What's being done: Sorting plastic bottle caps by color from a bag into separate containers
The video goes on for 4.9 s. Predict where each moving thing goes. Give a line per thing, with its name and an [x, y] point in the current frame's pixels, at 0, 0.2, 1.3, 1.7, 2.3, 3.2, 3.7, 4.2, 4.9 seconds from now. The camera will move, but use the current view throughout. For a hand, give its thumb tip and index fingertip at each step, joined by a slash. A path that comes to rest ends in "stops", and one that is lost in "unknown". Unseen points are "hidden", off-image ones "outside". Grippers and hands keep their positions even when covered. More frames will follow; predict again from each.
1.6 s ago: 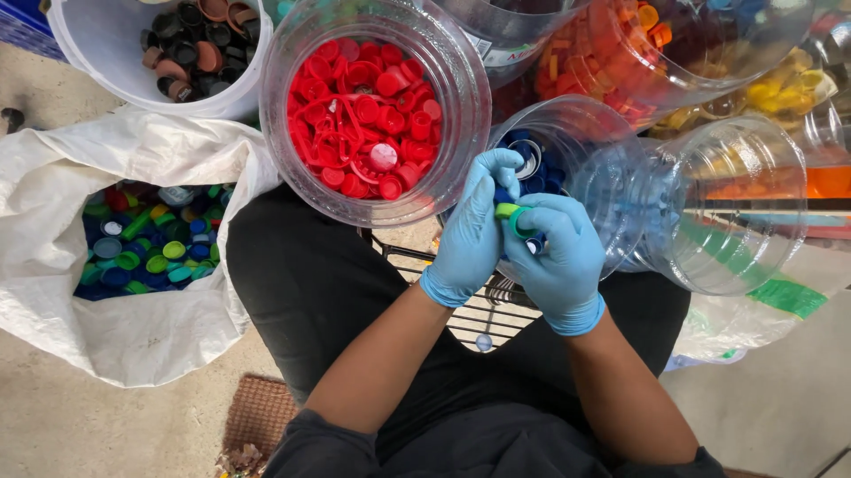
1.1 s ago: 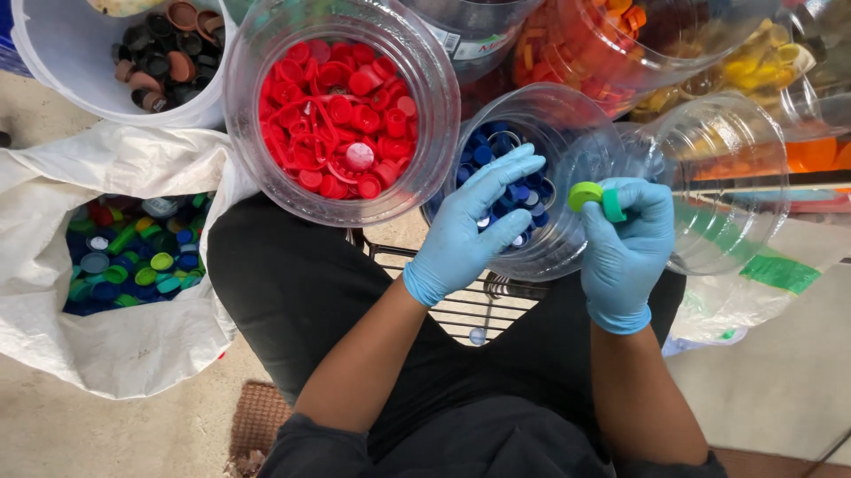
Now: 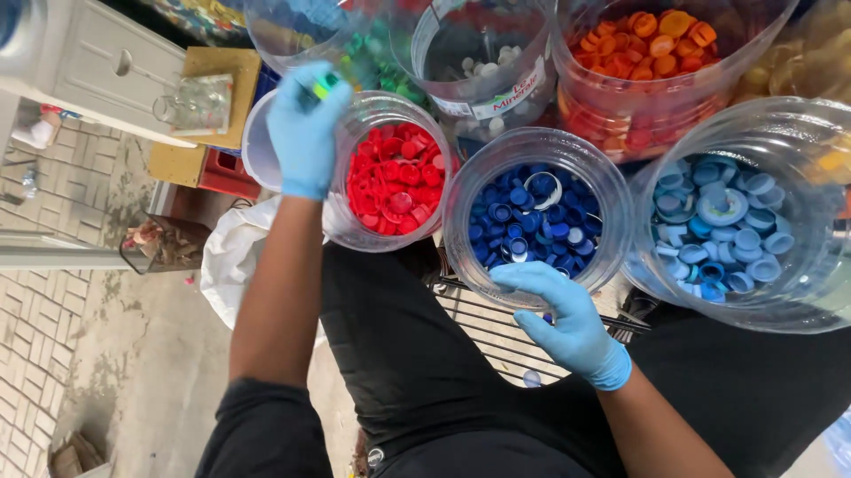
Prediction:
lime and teal bottle caps: [324, 86] [293, 19] hidden hidden hidden hidden hidden hidden hidden
handful of mixed bottle caps: hidden hidden hidden hidden [279, 272] [254, 296] [253, 292] [249, 282] [489, 262]
left hand: [350, 91]/[336, 79] [321, 20]/[294, 2] [337, 262]/[327, 254] [335, 259]/[334, 261] [292, 274]/[287, 271] [257, 281]/[250, 282] [256, 286]/[247, 282] [253, 269]/[240, 274] [498, 228]/[489, 224]
right hand: [512, 311]/[497, 277] [526, 301]/[509, 266] [498, 281]/[497, 256] [498, 278]/[498, 253] [492, 290]/[492, 264] [499, 273]/[491, 259] [502, 273]/[495, 259] [498, 286]/[490, 264] [496, 284]/[504, 259]

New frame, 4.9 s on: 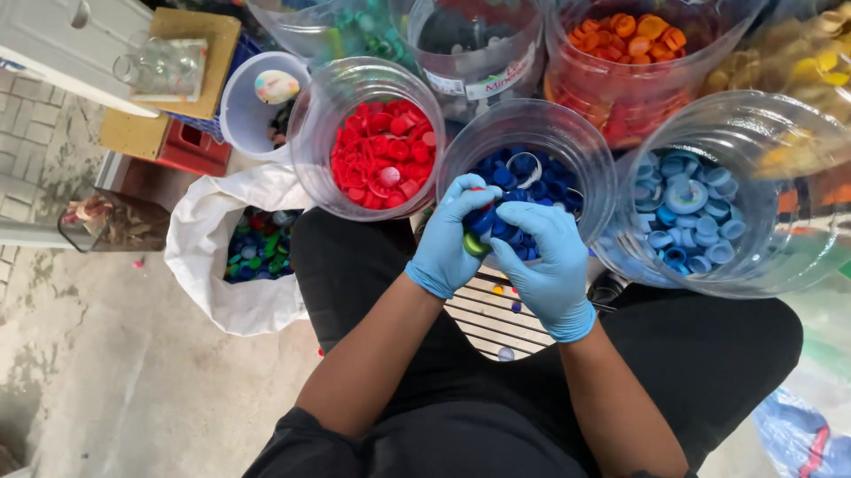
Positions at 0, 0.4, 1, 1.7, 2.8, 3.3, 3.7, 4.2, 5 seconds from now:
handful of mixed bottle caps: [479, 223] [499, 212] [500, 215] [501, 213] [494, 216] [497, 209] [499, 207] [497, 206] [497, 217]
lime green bottle cap: [473, 244] [489, 234] [493, 236] [492, 231] [489, 237] [494, 232] [506, 228] [526, 204] [545, 206]
dark blue bottle cap: [484, 220] [567, 204] hidden hidden hidden hidden hidden hidden hidden
red bottle cap: [476, 191] [502, 192] [495, 189] [504, 194] [500, 198] [503, 190] [503, 190] [504, 194] [515, 215]
left hand: [490, 188]/[481, 186] [503, 178]/[495, 180] [514, 184]/[501, 182] [509, 179]/[498, 180] [499, 184]/[491, 185] [503, 175]/[495, 176] [501, 171]/[500, 171] [493, 173]/[508, 172] [491, 186]/[506, 186]
right hand: [490, 236]/[501, 209] [553, 216]/[577, 195] [514, 221]/[528, 194] [555, 202]/[575, 166] [532, 228]/[530, 198] [558, 223]/[556, 187] [499, 233]/[508, 201] [524, 216]/[526, 182] [532, 222]/[542, 178]

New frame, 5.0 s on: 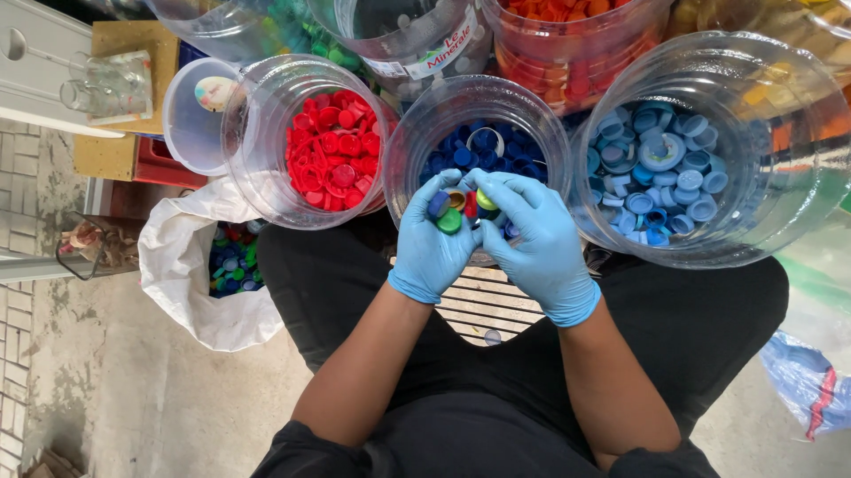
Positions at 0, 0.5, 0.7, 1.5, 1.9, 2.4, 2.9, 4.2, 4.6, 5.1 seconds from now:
handful of mixed bottle caps: [451, 210] [466, 219] [463, 217] [410, 157] [369, 193] [339, 181] [332, 170] [397, 177] [397, 176] [397, 207]
lime green bottle cap: [485, 200] [483, 205] [500, 193] [466, 117] [366, 32] outside hidden hidden hidden hidden
dark green bottle cap: hidden hidden [494, 207] [456, 139] [368, 53] outside hidden hidden hidden hidden
dark blue bottle cap: hidden hidden hidden hidden hidden hidden hidden [349, 173] [401, 185] hidden
gold bottle cap: [456, 200] hidden hidden hidden hidden hidden hidden [393, 163] [390, 163] hidden
green bottle cap: [449, 220] [465, 230] [457, 228] hidden hidden hidden hidden [394, 188] [391, 187] [393, 211]
left hand: [440, 177]/[457, 174] [473, 185]/[486, 175] [467, 191]/[472, 177] [433, 153]/[433, 142] [386, 181]/[377, 173] [355, 163]/[345, 159] [343, 154]/[338, 147] [381, 151]/[400, 141] [375, 144]/[400, 137] [396, 176]/[401, 161]
right hand: [477, 217]/[476, 172] [484, 218]/[469, 179] [491, 216]/[495, 163] [465, 151]/[472, 87] [367, 40]/[366, 10] outside outside [359, 185]/[335, 134] [395, 193]/[401, 144] [384, 221]/[372, 179]

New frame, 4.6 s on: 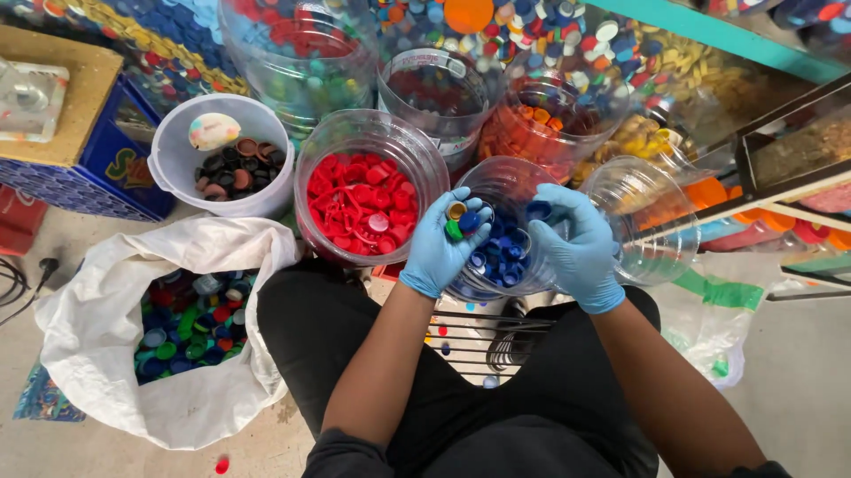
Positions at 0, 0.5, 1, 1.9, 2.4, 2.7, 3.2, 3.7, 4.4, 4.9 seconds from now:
handful of mixed bottle caps: [461, 220] [465, 246] [460, 234] hidden hidden hidden hidden hidden hidden hidden
green bottle cap: [453, 230] [460, 249] [455, 241] hidden hidden hidden hidden hidden hidden hidden
left hand: [450, 192]/[467, 190] [467, 219]/[473, 207] [458, 211]/[468, 204] [459, 234]/[459, 229] [464, 297]/[465, 285] [457, 270]/[455, 253] [505, 246]/[510, 211] [514, 249]/[508, 221] [512, 249]/[505, 230] [510, 251]/[504, 245]
right hand: [529, 216]/[546, 179] [471, 252]/[469, 214] [511, 215]/[494, 195] [461, 168]/[458, 160] [461, 183]/[461, 177] [452, 179]/[451, 169] [522, 270]/[514, 232] [498, 268]/[501, 233] [509, 264]/[499, 239] [512, 269]/[504, 249]

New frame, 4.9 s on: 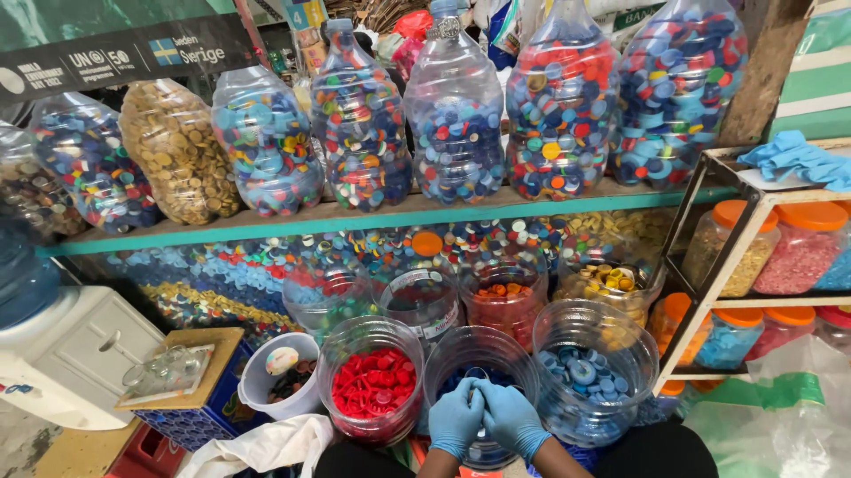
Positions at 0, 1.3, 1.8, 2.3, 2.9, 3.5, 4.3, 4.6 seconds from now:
left hand: [476, 393]/[477, 391] [483, 395]/[484, 381] [486, 399]/[486, 380] [487, 405]/[489, 386] [487, 394]/[478, 376] [484, 378]/[473, 364] [499, 398]/[493, 375] [459, 361]/[487, 370]
right hand: [478, 408]/[471, 393] [476, 394]/[478, 376] [482, 399]/[484, 363] [490, 406]/[482, 378] [490, 390]/[498, 367] [599, 268]/[637, 259] [491, 391]/[486, 368] [555, 353]/[580, 314]

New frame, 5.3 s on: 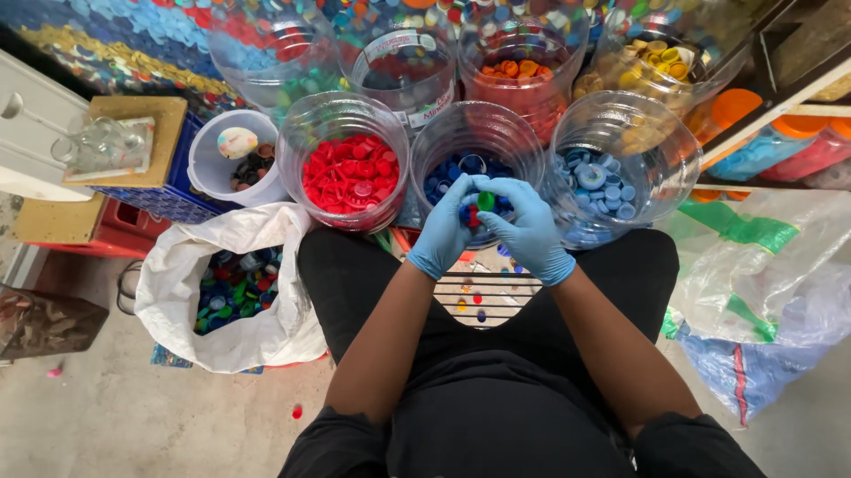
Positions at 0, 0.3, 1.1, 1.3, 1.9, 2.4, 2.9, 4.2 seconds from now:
green bottle cap: [485, 200] [509, 191] [515, 184] [486, 177] [320, 57] hidden hidden hidden
left hand: [469, 174]/[482, 178] [471, 220]/[480, 178] [393, 148]/[369, 120] [428, 173]/[425, 113] [345, 70]/[326, 45] [181, 181]/[186, 189] [286, 262]/[276, 263] [261, 275]/[264, 275]
right hand: [470, 214]/[474, 184] [498, 202]/[507, 169] [503, 198]/[512, 165] [478, 189]/[481, 162] [468, 208]/[453, 191] [465, 297]/[454, 294] [473, 305]/[462, 285] [466, 277]/[468, 283]

